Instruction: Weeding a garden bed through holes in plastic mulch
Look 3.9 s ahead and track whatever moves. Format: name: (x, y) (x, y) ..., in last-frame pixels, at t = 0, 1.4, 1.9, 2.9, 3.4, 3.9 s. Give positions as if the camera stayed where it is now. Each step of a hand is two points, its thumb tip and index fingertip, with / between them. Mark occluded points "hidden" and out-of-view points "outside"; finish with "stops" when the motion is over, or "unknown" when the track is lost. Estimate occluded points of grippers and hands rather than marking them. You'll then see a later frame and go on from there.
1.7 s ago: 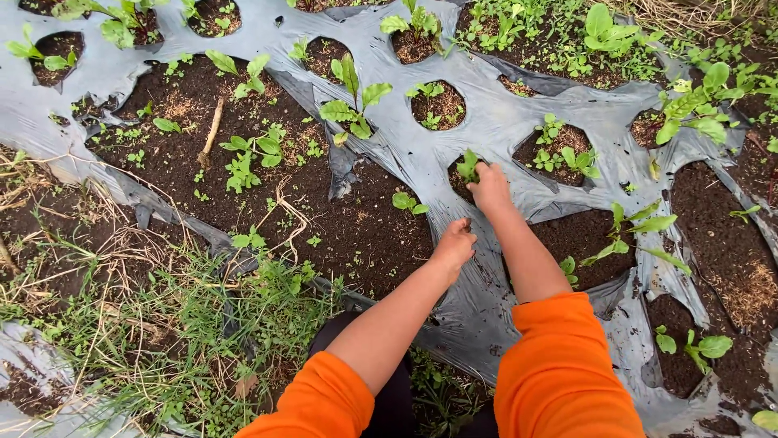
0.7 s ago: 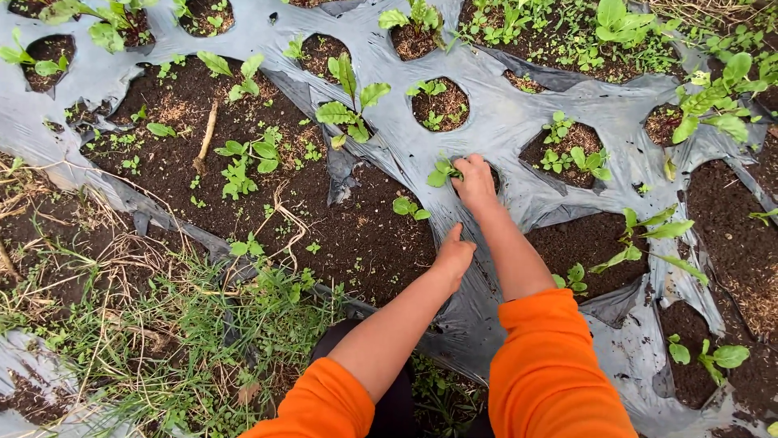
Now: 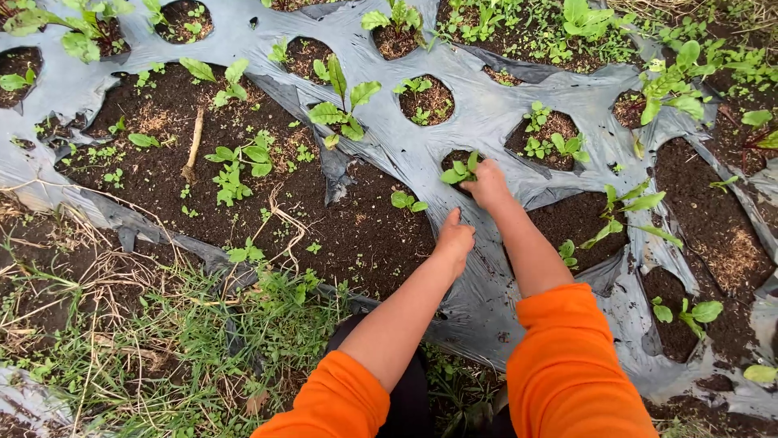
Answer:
broad-leaved green weed bunch: (459, 170) (416, 202) (419, 191) (427, 193) stops
left hand: (471, 228)/(457, 212) (414, 215)/(402, 213) (418, 207)/(420, 204) (429, 207)/(428, 205) (426, 208)/(422, 206) (425, 211)/(428, 209)
right hand: (462, 185)/(469, 172) (521, 151)/(528, 145) (510, 156)/(513, 153) (634, 154)/(639, 153) (565, 146)/(566, 142) (569, 143)/(572, 142)

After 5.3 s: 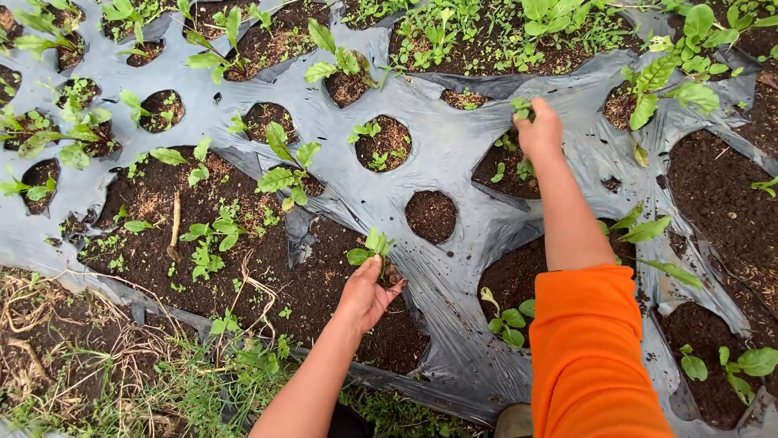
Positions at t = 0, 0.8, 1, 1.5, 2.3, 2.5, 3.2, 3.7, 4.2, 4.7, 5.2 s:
broad-leaved green weed bunch: (377, 245) (439, 186) (519, 166) (511, 154) (542, 169) (537, 170) (509, 150) (469, 155) (409, 231) (397, 288) (397, 286)
small-leaved green weed clump: (521, 109) (589, 137) (650, 200) (725, 223) (746, 239) (744, 238) (732, 235) (591, 231) (496, 186) (508, 180) (436, 291)
left hand: (376, 262)/(378, 258) (447, 200)/(438, 197) (509, 181)/(506, 174) (488, 162)/(497, 154) (526, 172)/(531, 165) (514, 168)/(534, 162) (488, 156)/(502, 152) (470, 175)/(462, 166) (417, 249)/(405, 239) (405, 308)/(402, 293) (412, 303)/(401, 290)
right hand: (517, 118)/(522, 110) (581, 148)/(572, 133) (643, 207)/(626, 184) (704, 229)/(698, 202) (731, 247)/(721, 221) (726, 242)/(716, 217) (714, 240)/(704, 216) (584, 228)/(574, 221) (502, 197)/(502, 187) (524, 188)/(517, 168) (443, 290)/(426, 278)

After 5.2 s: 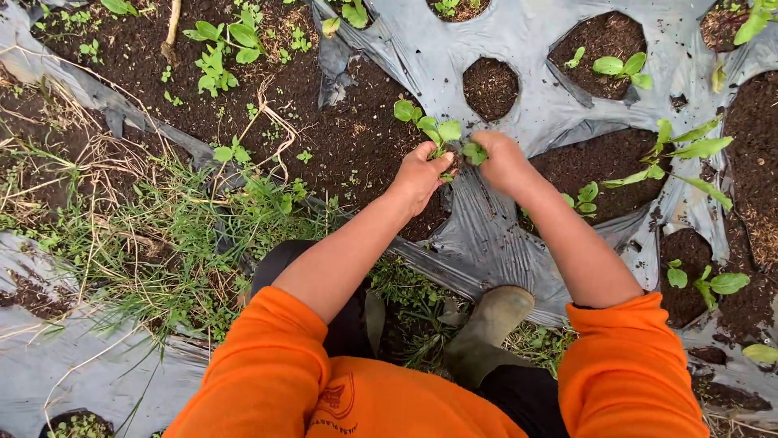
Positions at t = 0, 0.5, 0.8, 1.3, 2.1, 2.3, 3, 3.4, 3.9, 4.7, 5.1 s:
broad-leaved green weed bunch: (442, 134) (413, 101) (396, 91) (419, 121) (413, 147) (417, 162) (228, 204) (245, 241) (238, 232) stops
small-leaved green weed clump: (474, 153) (417, 179) (396, 192) (411, 182) (434, 166) (430, 167) (242, 208) (250, 244) hidden hidden hidden
left hand: (456, 153)/(438, 144) (429, 124)/(410, 113) (413, 118)/(397, 106) (433, 145)/(426, 132) (416, 165)/(409, 154) (424, 171)/(412, 164) (220, 213)/(240, 205) (220, 249)/(236, 249) (231, 256)/(225, 248) (481, 170)/(482, 130) (473, 175)/(476, 122)
right hand: (478, 156)/(464, 140) (428, 178)/(412, 174) (406, 185)/(399, 183) (445, 219)/(435, 215) (428, 177)/(429, 166) (423, 183)/(423, 169) (254, 215)/(237, 198) (255, 228)/(248, 221) (254, 244)/(255, 245) (592, 81)/(597, 58) (605, 40)/(616, 15)

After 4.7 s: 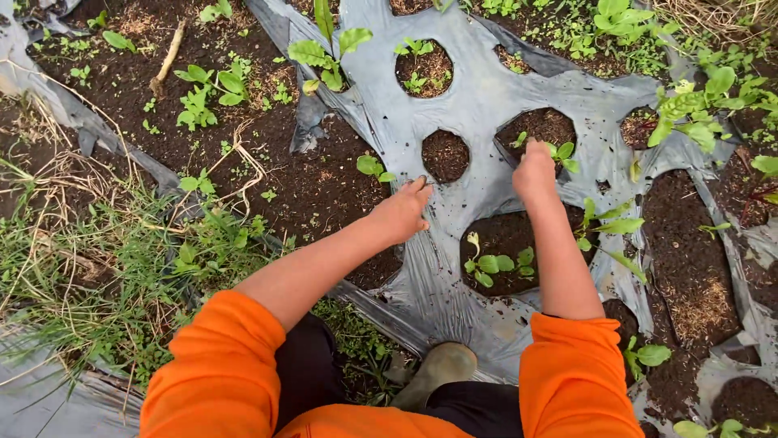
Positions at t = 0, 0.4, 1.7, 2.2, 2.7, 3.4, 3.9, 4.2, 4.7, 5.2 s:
right hand: (525, 158)/(530, 141) (539, 128)/(548, 110) (524, 158)/(528, 151) (503, 145)/(500, 131) (525, 176)/(520, 168) (565, 167)/(563, 161) (557, 144)/(572, 133) (580, 131)/(583, 130) (544, 116)/(548, 110) (566, 131)/(560, 125)

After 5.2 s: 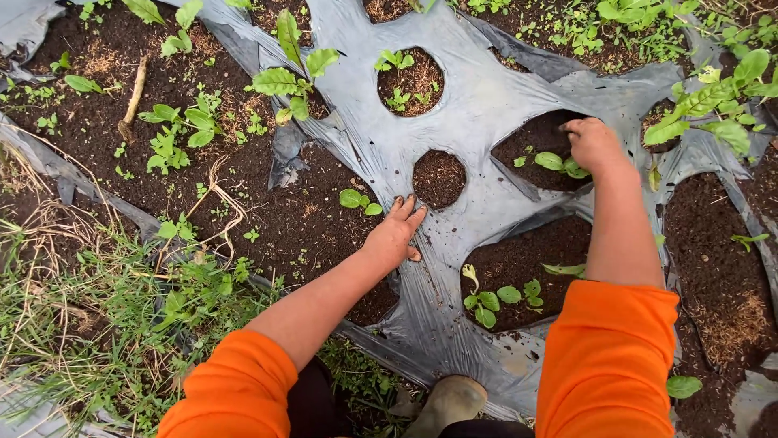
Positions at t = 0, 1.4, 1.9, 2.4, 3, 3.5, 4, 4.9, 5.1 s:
left hand: (420, 261)/(425, 209) (362, 250)/(355, 219) (339, 219)/(336, 201) (326, 209)/(321, 208) (316, 204)/(316, 199) (299, 268)/(302, 258) (324, 257)/(321, 250) (291, 244)/(284, 237) (299, 270)/(295, 263)
right hand: (571, 136)/(564, 128) (447, 188)/(458, 153) (449, 192)/(420, 175) (405, 206)/(408, 199) (341, 232)/(333, 220) (345, 273)/(346, 268) (335, 210)/(336, 201) (321, 267)/(323, 259) (326, 256)/(327, 251)

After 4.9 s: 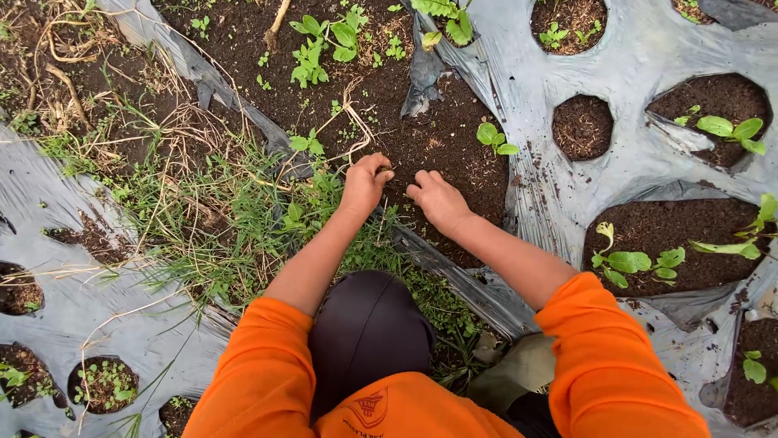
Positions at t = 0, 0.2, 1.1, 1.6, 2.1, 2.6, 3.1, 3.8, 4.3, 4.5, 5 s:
left hand: (395, 175)/(390, 167) (397, 203)/(394, 195) (415, 173)/(449, 132) (404, 175)/(454, 129) (398, 180)/(451, 133) (403, 177)/(451, 129) (404, 175)/(452, 129) (419, 153)/(450, 134) (427, 163)/(449, 149) (426, 153)/(439, 140) (391, 86)/(396, 71)
right hand: (419, 204)/(423, 196) (426, 194)/(428, 189) (515, 224)/(512, 187) (527, 219)/(537, 195) (523, 217)/(525, 194) (531, 221)/(537, 190) (525, 227)/(540, 191) (526, 233)/(543, 189) (539, 235)/(552, 192) (497, 192)/(499, 183) (405, 174)/(412, 167)

